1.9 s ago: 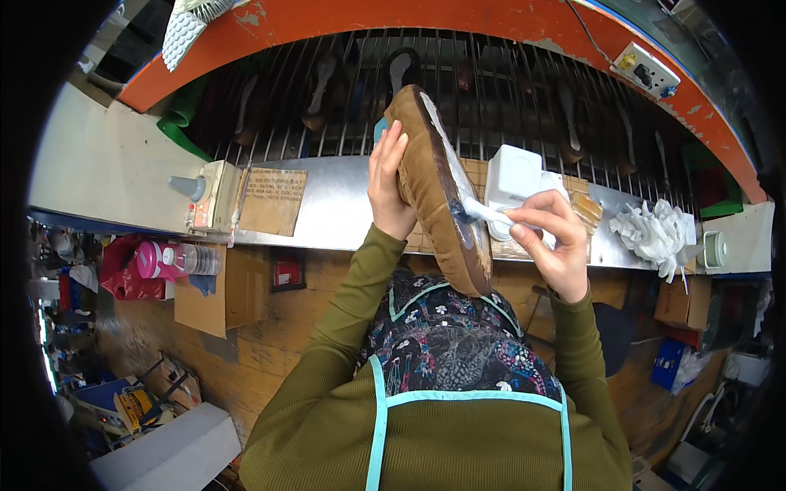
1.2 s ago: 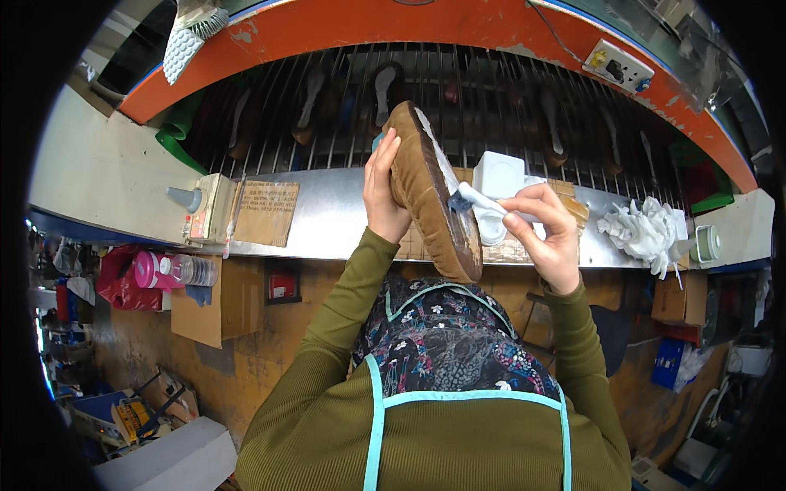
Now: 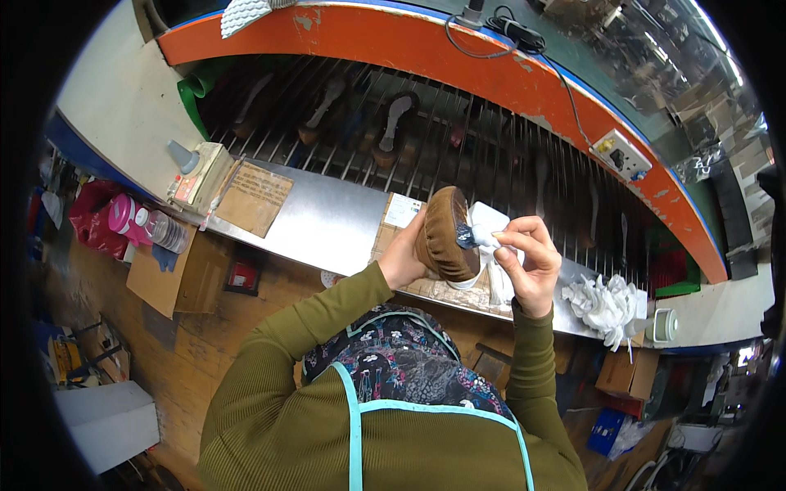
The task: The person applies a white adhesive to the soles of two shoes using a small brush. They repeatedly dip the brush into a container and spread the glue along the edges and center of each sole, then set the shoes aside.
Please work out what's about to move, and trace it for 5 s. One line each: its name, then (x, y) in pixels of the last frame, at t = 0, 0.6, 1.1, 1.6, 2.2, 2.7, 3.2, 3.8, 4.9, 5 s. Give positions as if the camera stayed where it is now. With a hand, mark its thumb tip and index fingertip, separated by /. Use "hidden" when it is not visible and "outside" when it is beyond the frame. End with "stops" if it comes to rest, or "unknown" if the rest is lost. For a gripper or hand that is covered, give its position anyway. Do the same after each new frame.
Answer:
brown suede shoe on a teal last: (447, 234) (454, 257) (378, 237) (340, 214) (423, 225) (424, 233) (419, 228) (417, 230) (406, 243) (405, 243)
small white glue brush with blue bristles: (489, 241) (480, 225) (483, 293) (475, 285) (485, 241) (475, 183) (479, 168) (474, 206) (447, 269) (447, 259)
left hand: (440, 271)/(442, 208) (448, 327)/(470, 281) (295, 229)/(358, 207) (302, 173)/(385, 188) (397, 221)/(423, 204) (413, 260)/(417, 205) (403, 249)/(413, 197) (405, 215)/(420, 193) (385, 223)/(402, 210) (385, 222)/(403, 211)
right hand: (491, 250)/(495, 233) (484, 228)/(484, 214) (488, 299)/(490, 297) (481, 288)/(482, 293) (492, 259)/(500, 247) (483, 201)/(488, 188) (485, 181)/(490, 168) (484, 216)/(487, 204) (455, 282)/(456, 272) (456, 274)/(457, 265)

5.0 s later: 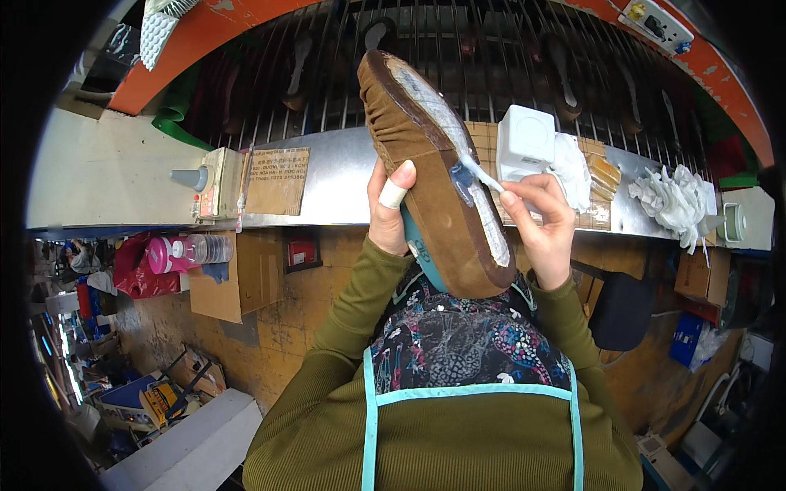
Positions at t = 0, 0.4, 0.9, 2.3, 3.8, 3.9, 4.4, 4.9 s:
brown suede shoe on a teal last: (436, 178) (430, 170) (425, 158) (471, 180) (487, 259) (485, 258) (458, 255) (359, 168)
small white glue brush with blue bristles: (491, 183) (481, 145) (491, 196) (538, 194) (473, 220) (481, 217) (587, 158) (538, 196)
left hand: (401, 162)/(423, 140) (399, 157)/(413, 132) (396, 146)/(404, 119) (450, 123)/(482, 137) (495, 242)/(503, 300) (493, 246)/(501, 301) (462, 234)/(485, 269) (313, 154)/(362, 134)
right hand: (506, 198)/(505, 187) (499, 156)/(500, 142) (503, 205)/(500, 192) (547, 202)/(548, 185) (488, 214)/(471, 200) (490, 210)/(477, 196) (589, 174)/(580, 167) (546, 203)/(547, 203)

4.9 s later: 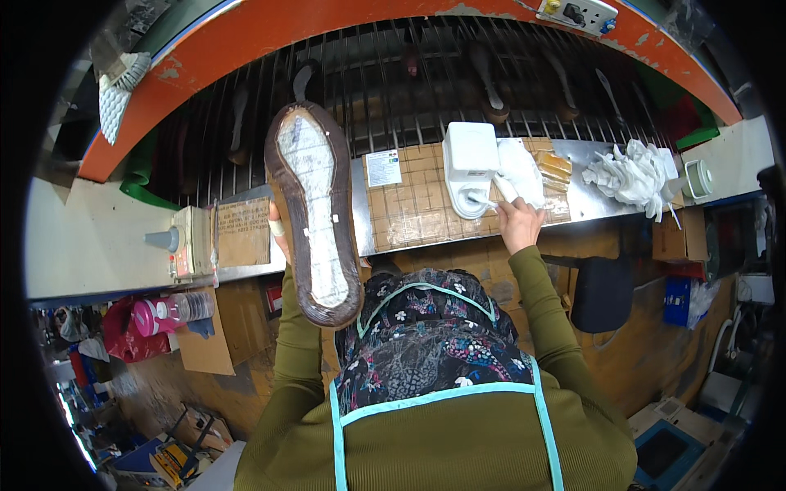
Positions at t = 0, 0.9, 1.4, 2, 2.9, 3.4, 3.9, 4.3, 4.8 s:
brown suede shoe on a teal last: (314, 211) (373, 191) (369, 194) (376, 139) (380, 101) (383, 79) stops
brown suede shoe on a teal last: (489, 82) (489, 82) (489, 82) (489, 82) (487, 93) (438, 74) (339, 228) (236, 230) (245, 247)
small white glue brush with blue bristles: (491, 204) (415, 216) (499, 207) (499, 207) (499, 207) (499, 207) (488, 208) (491, 212) (488, 203)
left hand: (269, 206)/(311, 180) (322, 178)/(364, 157) (315, 184)/(346, 158) (354, 179)/(338, 160) (265, 236)/(264, 227) (340, 166)/(362, 157) (317, 290)/(330, 232) (252, 302)/(218, 228) (239, 266)/(214, 222)
right hand: (501, 209)/(502, 209) (439, 223)/(436, 209) (506, 218)/(508, 215) (462, 154)/(437, 155) (474, 118)/(503, 95) (466, 90)/(461, 86) (480, 209)/(491, 193) (491, 213)/(493, 208) (495, 208)/(493, 206)

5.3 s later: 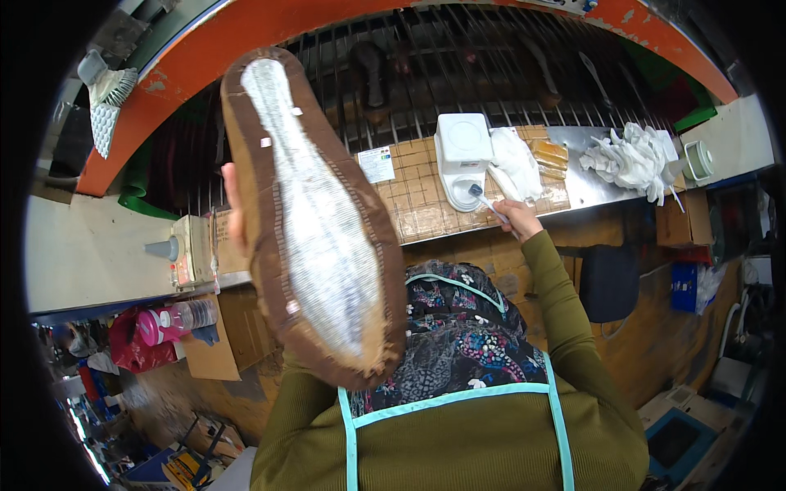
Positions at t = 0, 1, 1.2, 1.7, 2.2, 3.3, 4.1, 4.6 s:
brown suede shoe on a teal last: (314, 218) (409, 199) (402, 201) (386, 202) (372, 192) (355, 185) (360, 179) (362, 177)
small white glue brush with blue bristles: (493, 207) (429, 114) (407, 75) (416, 114) (429, 164) (433, 197) (431, 176) (446, 206)
left hand: (292, 227)/(254, 202) (397, 223)/(381, 214) (391, 228)/(374, 220) (380, 228)/(363, 217) (357, 208)/(339, 180) (368, 199)/(359, 201) (365, 188)/(357, 188) (368, 179)/(353, 172)
right hand: (494, 201)/(491, 212) (445, 130)/(440, 105) (428, 90)/(424, 67) (436, 127)/(427, 110) (446, 169)/(437, 151) (447, 211)/(444, 191) (447, 187)/(441, 171) (457, 217)/(451, 202)

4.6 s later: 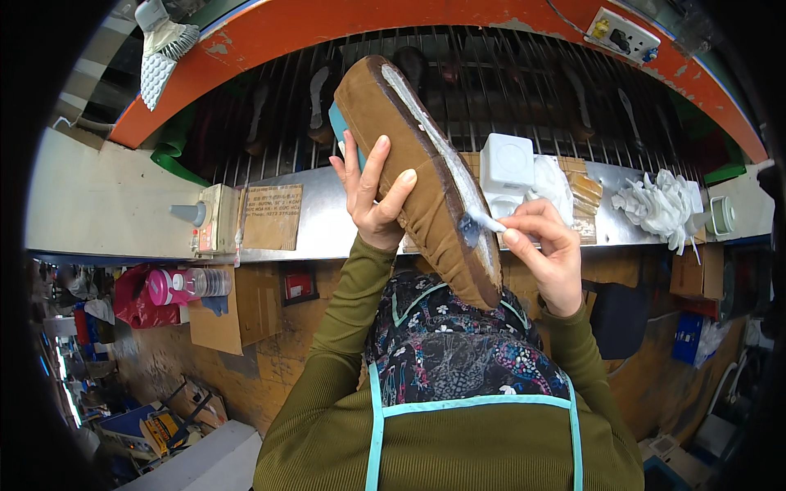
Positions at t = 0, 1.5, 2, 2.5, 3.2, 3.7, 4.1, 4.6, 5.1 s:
brown suede shoe on a teal last: (418, 182) (438, 189) (440, 190) (433, 185) (455, 177) (465, 194) (471, 212) (437, 226) (327, 224)
small white glue brush with blue bristles: (496, 226) (515, 244) (515, 246) (508, 225) (536, 232) (503, 206) (471, 187) (520, 187) (519, 215)
left hand: (424, 186)/(415, 177) (434, 186)/(418, 159) (437, 190)/(428, 160) (428, 184)/(416, 153) (451, 180)/(424, 130) (470, 219)/(442, 154) (486, 276)/(490, 222) (446, 294)/(459, 248) (277, 218)/(343, 168)
right hand: (504, 237)/(500, 222) (522, 257)/(515, 245) (521, 260)/(521, 243) (519, 236)/(517, 222) (538, 242)/(536, 223) (501, 218)/(500, 196) (468, 190)/(462, 171) (526, 194)/(520, 182) (525, 219)/(526, 220)

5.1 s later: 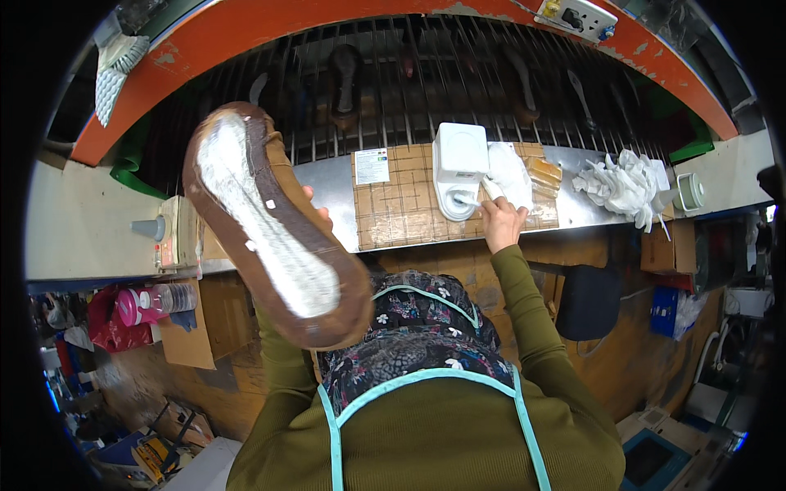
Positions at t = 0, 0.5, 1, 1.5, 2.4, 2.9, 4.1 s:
brown suede shoe on a teal last: (273, 227) (330, 212) (384, 184) (389, 192) (398, 179) (405, 198) (373, 205)
small white glue brush with blue bristles: (476, 204) (475, 207) (431, 181) (418, 93) (442, 127) (449, 177) (408, 184)
left hand: (222, 226)/(287, 169) (263, 211)/(309, 178) (372, 237)/(369, 159) (389, 263)/(371, 168) (371, 185)/(384, 134) (364, 166)/(402, 145) (339, 186)/(351, 162)
right hand: (483, 207)/(484, 208) (479, 211)/(477, 212) (443, 192)/(443, 175) (436, 110)/(437, 92) (452, 135)/(455, 118) (463, 174)/(463, 159) (425, 192)/(420, 178)

